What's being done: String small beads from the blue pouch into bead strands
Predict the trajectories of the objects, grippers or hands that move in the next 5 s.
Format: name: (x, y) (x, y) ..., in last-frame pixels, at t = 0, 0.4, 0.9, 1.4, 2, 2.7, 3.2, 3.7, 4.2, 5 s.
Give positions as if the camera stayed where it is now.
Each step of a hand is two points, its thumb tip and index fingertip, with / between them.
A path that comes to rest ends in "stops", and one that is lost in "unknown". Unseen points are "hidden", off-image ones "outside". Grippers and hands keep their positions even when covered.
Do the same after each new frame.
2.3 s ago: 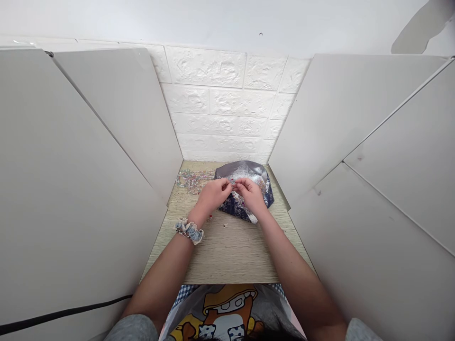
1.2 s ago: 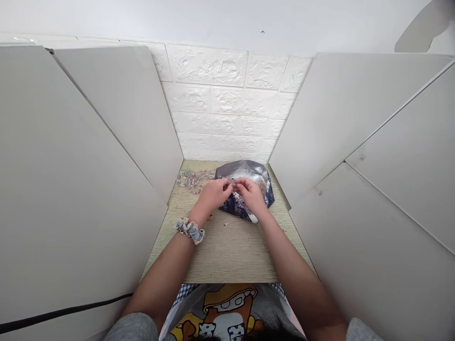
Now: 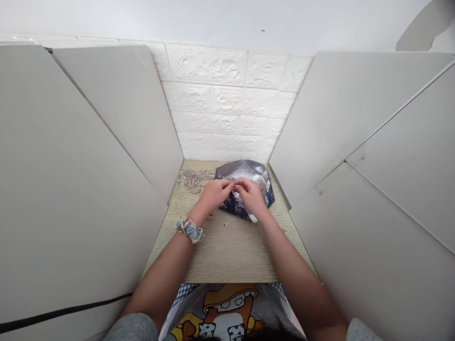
thread strung with small beads: (210, 214) (211, 213) (209, 213) (208, 212) (206, 208) (208, 211) (207, 205) (209, 204) (210, 215) (212, 213)
left hand: (234, 185)/(232, 195) (236, 183)/(234, 192) (238, 184)/(236, 192) (222, 187)/(221, 193) (200, 168)/(201, 178) (233, 183)/(226, 193) (219, 175)/(219, 184) (208, 171)/(207, 186) (233, 178)/(239, 179) (235, 205)/(236, 211)
right hand: (236, 186)/(233, 186) (237, 185)/(237, 187) (242, 182)/(240, 186) (284, 171)/(280, 175) (275, 178)/(276, 175) (237, 186)/(239, 197) (296, 169)/(283, 169) (277, 167)/(268, 176) (234, 187)/(237, 197) (261, 172)/(267, 161)

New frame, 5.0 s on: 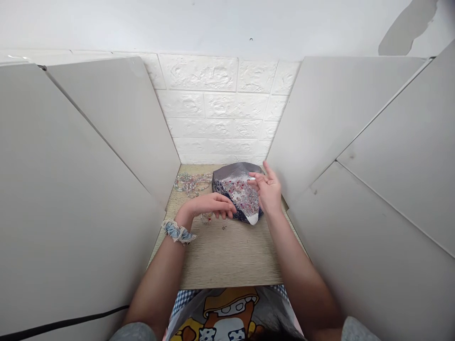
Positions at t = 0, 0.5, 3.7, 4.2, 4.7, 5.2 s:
left hand: (233, 208)/(234, 214) (236, 193)/(240, 199) (232, 192)/(232, 196) (233, 189)/(234, 195) stops
right hand: (257, 174)/(263, 163) (228, 196)/(242, 169) unknown

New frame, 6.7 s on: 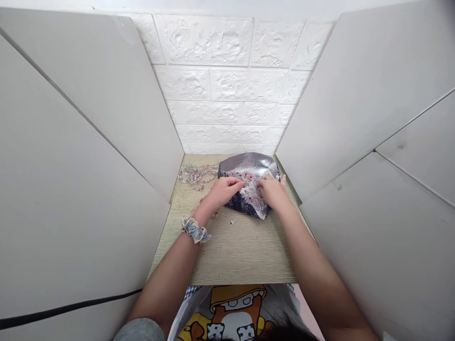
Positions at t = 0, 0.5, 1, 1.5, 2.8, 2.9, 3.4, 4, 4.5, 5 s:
right hand: (262, 186)/(258, 190) (263, 182)/(259, 184) (256, 184)/(255, 187) (253, 182)/(251, 184) (247, 181)/(247, 180) (248, 180)/(247, 179) (249, 179)/(247, 179) (246, 182)/(247, 180) (244, 183)/(245, 181) (243, 185)/(244, 183)

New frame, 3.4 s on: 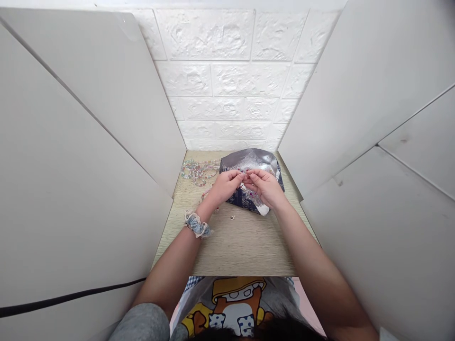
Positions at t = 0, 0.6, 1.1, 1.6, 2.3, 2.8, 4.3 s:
left hand: (246, 175)/(244, 184) (244, 177)/(242, 186) (244, 177)/(241, 186) (244, 179)/(241, 190) (250, 179)/(253, 180) (242, 173)/(244, 180) (243, 173)/(246, 179)
right hand: (250, 174)/(248, 174) (247, 177)/(248, 176) (245, 179)/(246, 177) (244, 180)/(245, 179) (246, 182)/(245, 182) (258, 179)/(254, 181) (248, 175)/(249, 174)

